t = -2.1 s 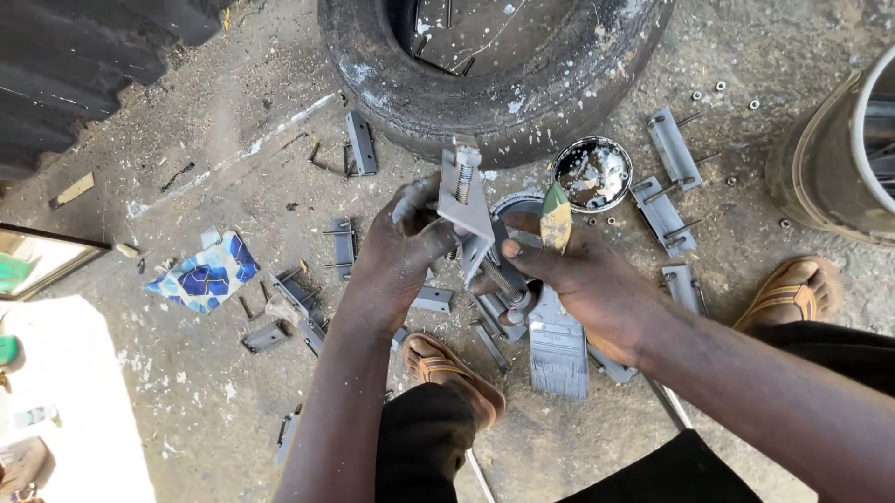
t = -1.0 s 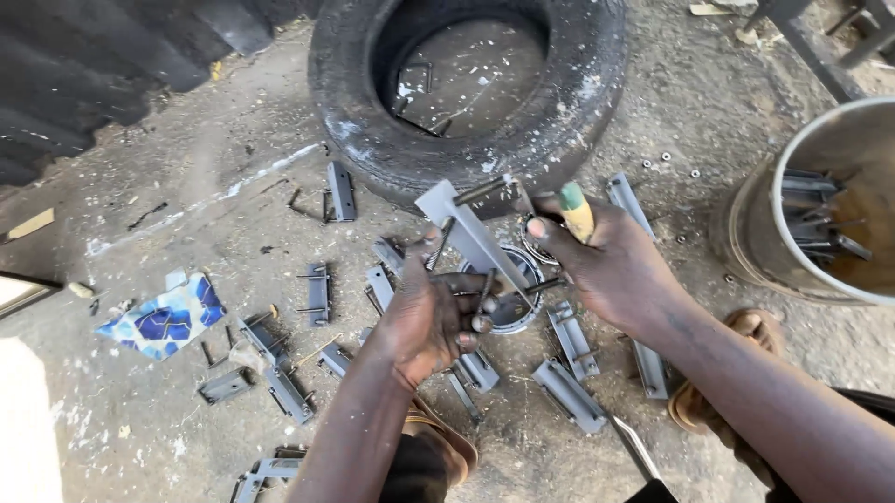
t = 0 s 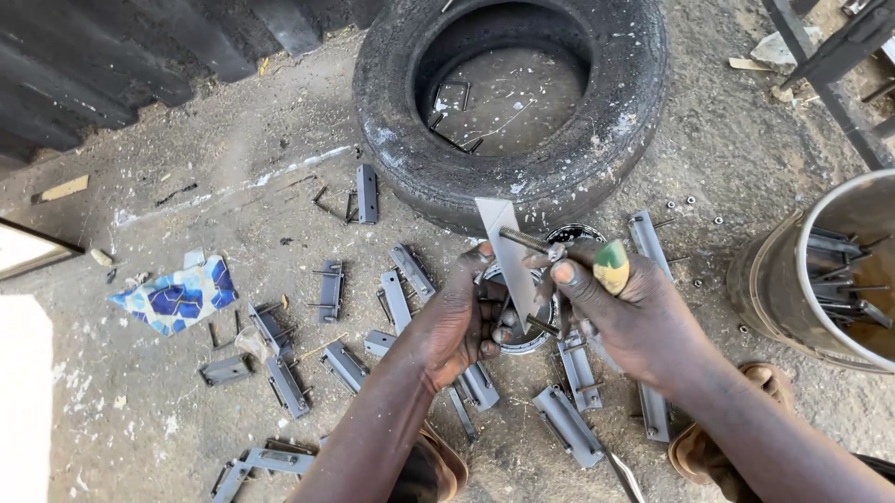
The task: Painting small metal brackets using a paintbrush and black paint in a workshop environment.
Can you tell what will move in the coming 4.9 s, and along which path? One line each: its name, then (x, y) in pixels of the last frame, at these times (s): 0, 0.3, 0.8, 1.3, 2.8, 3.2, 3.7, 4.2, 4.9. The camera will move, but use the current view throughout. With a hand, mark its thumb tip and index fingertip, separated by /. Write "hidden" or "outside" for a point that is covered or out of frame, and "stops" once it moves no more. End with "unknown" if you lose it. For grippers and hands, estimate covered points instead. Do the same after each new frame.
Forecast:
paintbrush with green-tipped wooden handle: (610, 279) (605, 278) (621, 261) (588, 286) (605, 292) (704, 237) (633, 224) outside outside
grey angle bracket with U-bolt: (509, 263) (512, 261) (500, 247) (488, 254) outside (523, 480) (513, 457) stops
left hand: (489, 245)/(511, 299) (510, 257)/(518, 300) (481, 243)/(519, 295) (461, 252)/(496, 298) (537, 464)/(511, 483) (520, 444)/(503, 461) (533, 390)/(510, 396) (861, 296)/(854, 289) (800, 276)/(803, 266)
right hand: (559, 270)/(543, 278) (562, 273)/(543, 274) (565, 264)/(563, 240) (540, 280)/(543, 272) (572, 290)/(581, 295) (650, 237)/(658, 252) (636, 236)/(632, 224) outside outside

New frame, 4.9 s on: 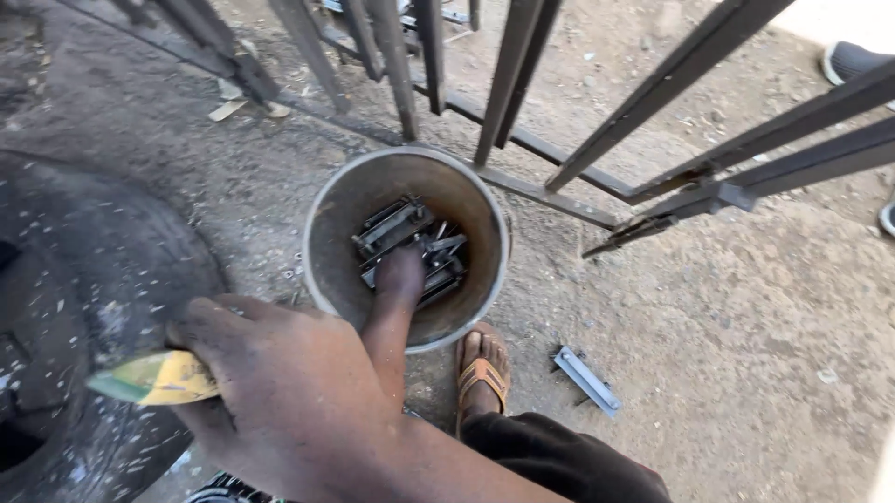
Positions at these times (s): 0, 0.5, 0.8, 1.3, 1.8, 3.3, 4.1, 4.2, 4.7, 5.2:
paintbrush with green-tipped wooden handle: (165, 379) outside outside (106, 344) outside outside outside outside outside outside
metal angle bracket with holes: hidden (372, 243) (352, 266) (311, 235) outside outside outside outside outside outside
flat metal strap U-bolt: hidden (398, 234) (387, 259) (246, 345) outside outside outside outside outside outside
left hand: (408, 260)/(408, 244) (345, 271)/(344, 251) (324, 291)/(324, 269) (217, 302)/(207, 248) outside outside outside outside outside outside
right hand: (189, 409)/(196, 361) outside outside (61, 387)/(86, 341) outside outside outside outside outside outside

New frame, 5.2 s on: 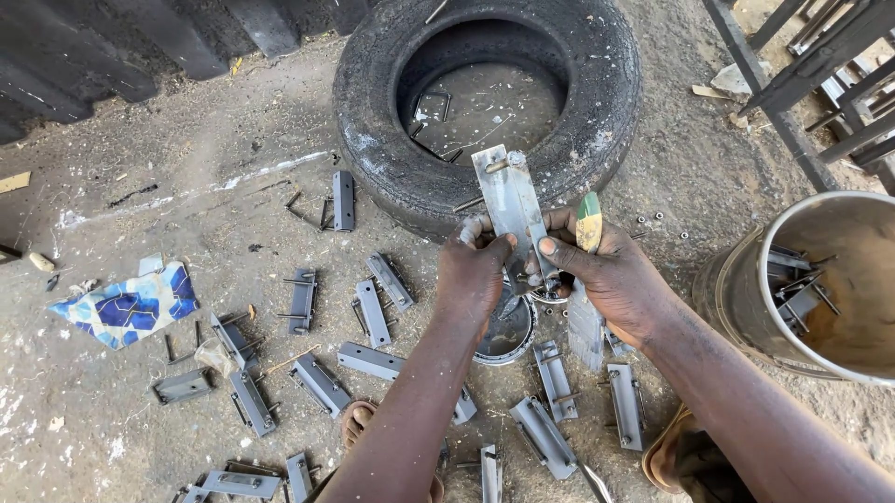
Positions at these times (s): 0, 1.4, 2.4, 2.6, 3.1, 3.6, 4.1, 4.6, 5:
paintbrush with green-tipped wooden handle: (587, 277) (604, 261) (550, 272) (558, 292) (448, 362) (487, 272) (515, 308) (514, 297) (495, 304)
metal angle bracket with holes: (503, 207) (497, 219) (402, 169) (296, 172) (304, 210) (316, 201) (396, 235) (400, 211) (390, 211)
flat metal strap U-bolt: (533, 221) (590, 222) (544, 233) (552, 258) (439, 339) (440, 280) stops
left hand: (520, 241)/(518, 230) (500, 246)/(503, 235) (408, 208)/(386, 203) (324, 206)/(296, 209) (296, 205)/(318, 207) (280, 192)/(312, 199) (390, 247)/(391, 253) (370, 240)/(378, 241) (361, 220)/(370, 239)
right hand: (541, 242)/(533, 237) (566, 237)/(561, 221) (506, 232)/(528, 220) (524, 255)/(530, 245) (410, 339)/(419, 341) (466, 239)/(460, 246) (530, 268)/(532, 289) (505, 300)/(509, 292) (494, 319)/(497, 311)

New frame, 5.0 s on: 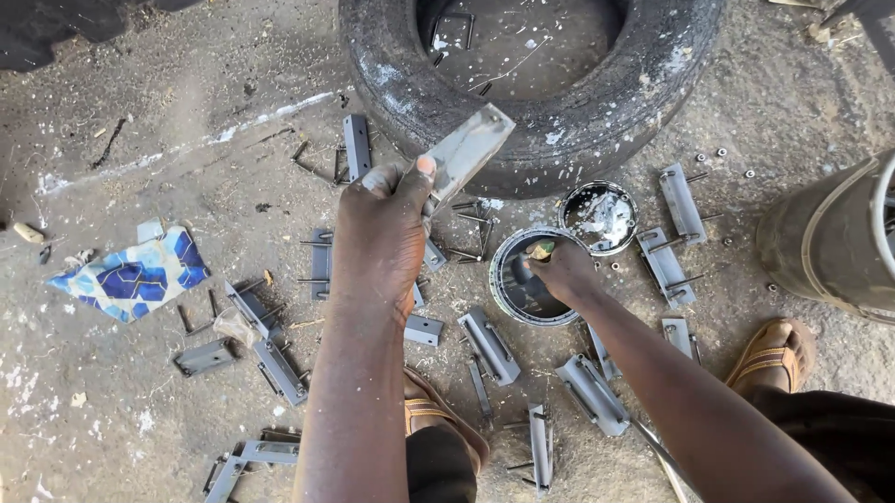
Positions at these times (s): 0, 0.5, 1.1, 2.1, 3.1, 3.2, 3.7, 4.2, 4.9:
paintbrush with green-tipped wooden handle: (538, 260) (532, 259) (567, 266) (821, 119) (738, 117) (812, 68) (696, 125) (662, 155) (617, 121)
metal angle bracket with holes: (461, 156) (451, 152) (470, 151) (552, 146) (589, 156) (588, 145) (583, 106) (613, 122) (560, 120)
left hand: (423, 170)/(435, 196) (411, 170)/(429, 190) (430, 166)/(449, 176) (494, 156)/(504, 163) (523, 176)/(531, 170) (514, 172)/(522, 164) (525, 182)/(524, 168) (557, 173)/(566, 170) (496, 168)/(506, 157)
right hand: (538, 277)/(540, 267) (523, 272)/(539, 285) (565, 263)/(566, 274) (825, 121)/(797, 114) (723, 150)/(719, 105) (788, 101)/(785, 62) (693, 153)/(668, 112) (677, 184)/(648, 135) (618, 143)/(598, 89)

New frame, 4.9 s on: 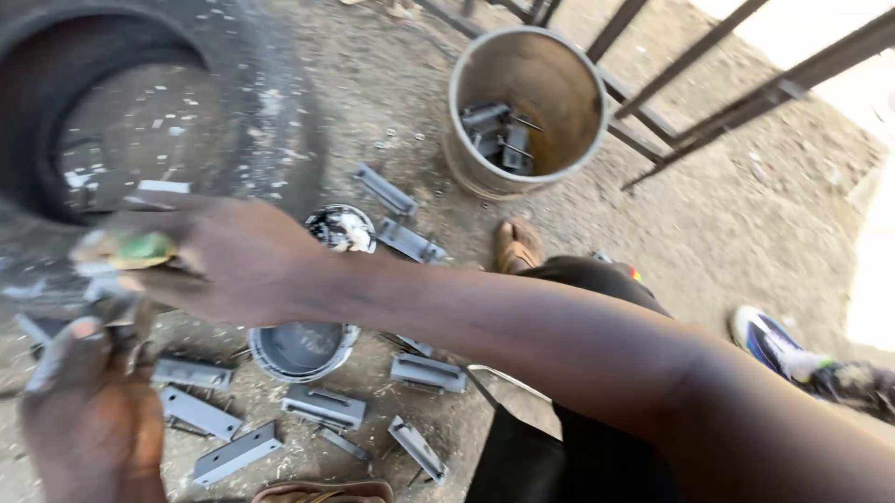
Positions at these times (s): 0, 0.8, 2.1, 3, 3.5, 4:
paintbrush with green-tipped wooden handle: (123, 254) (222, 121) (178, 287) (212, 153) (199, 228) (193, 307)
metal angle bracket with holes: (140, 245) (174, 243) (157, 256) (163, 240) (121, 232) (123, 224)
left hand: (103, 325)/(107, 309) (131, 319)/(145, 293) (120, 350)/(141, 344) (133, 327)/(151, 323) (124, 322)/(138, 327) (127, 308)/(142, 318)
right hand: (123, 279)/(88, 238) (220, 145)/(187, 115) (212, 287)/(170, 287) (225, 187)/(199, 161) (200, 235)/(166, 225) (210, 307)/(149, 318)

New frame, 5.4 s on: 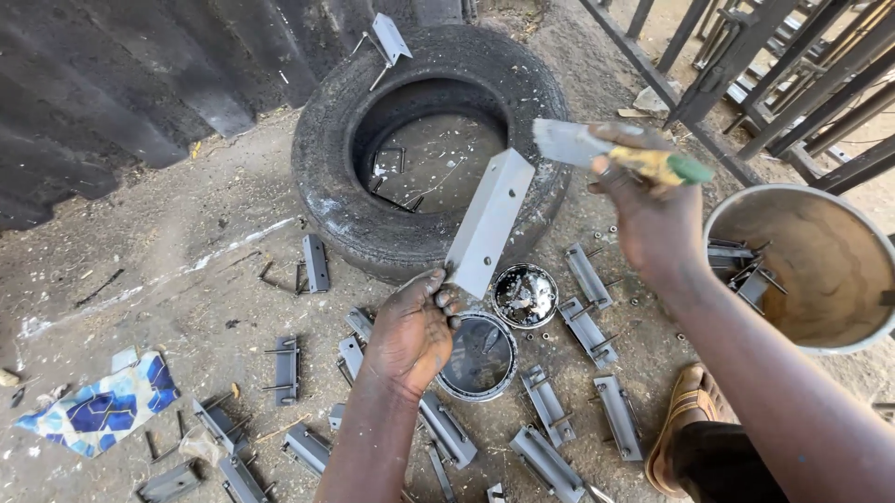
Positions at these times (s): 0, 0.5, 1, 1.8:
paintbrush with green-tipped wooden handle: (620, 154) (609, 171) (576, 198) (492, 295)
metal angle bracket with holes: (489, 224) (502, 242) (492, 244) (475, 273)
left hand: (439, 275)/(438, 283) (460, 277)/(449, 265) (455, 284)/(454, 274) (465, 305)/(463, 299)
right hand: (597, 165)/(597, 133) (596, 186)/(594, 167) (577, 213)/(566, 193) (524, 294)/(495, 281)

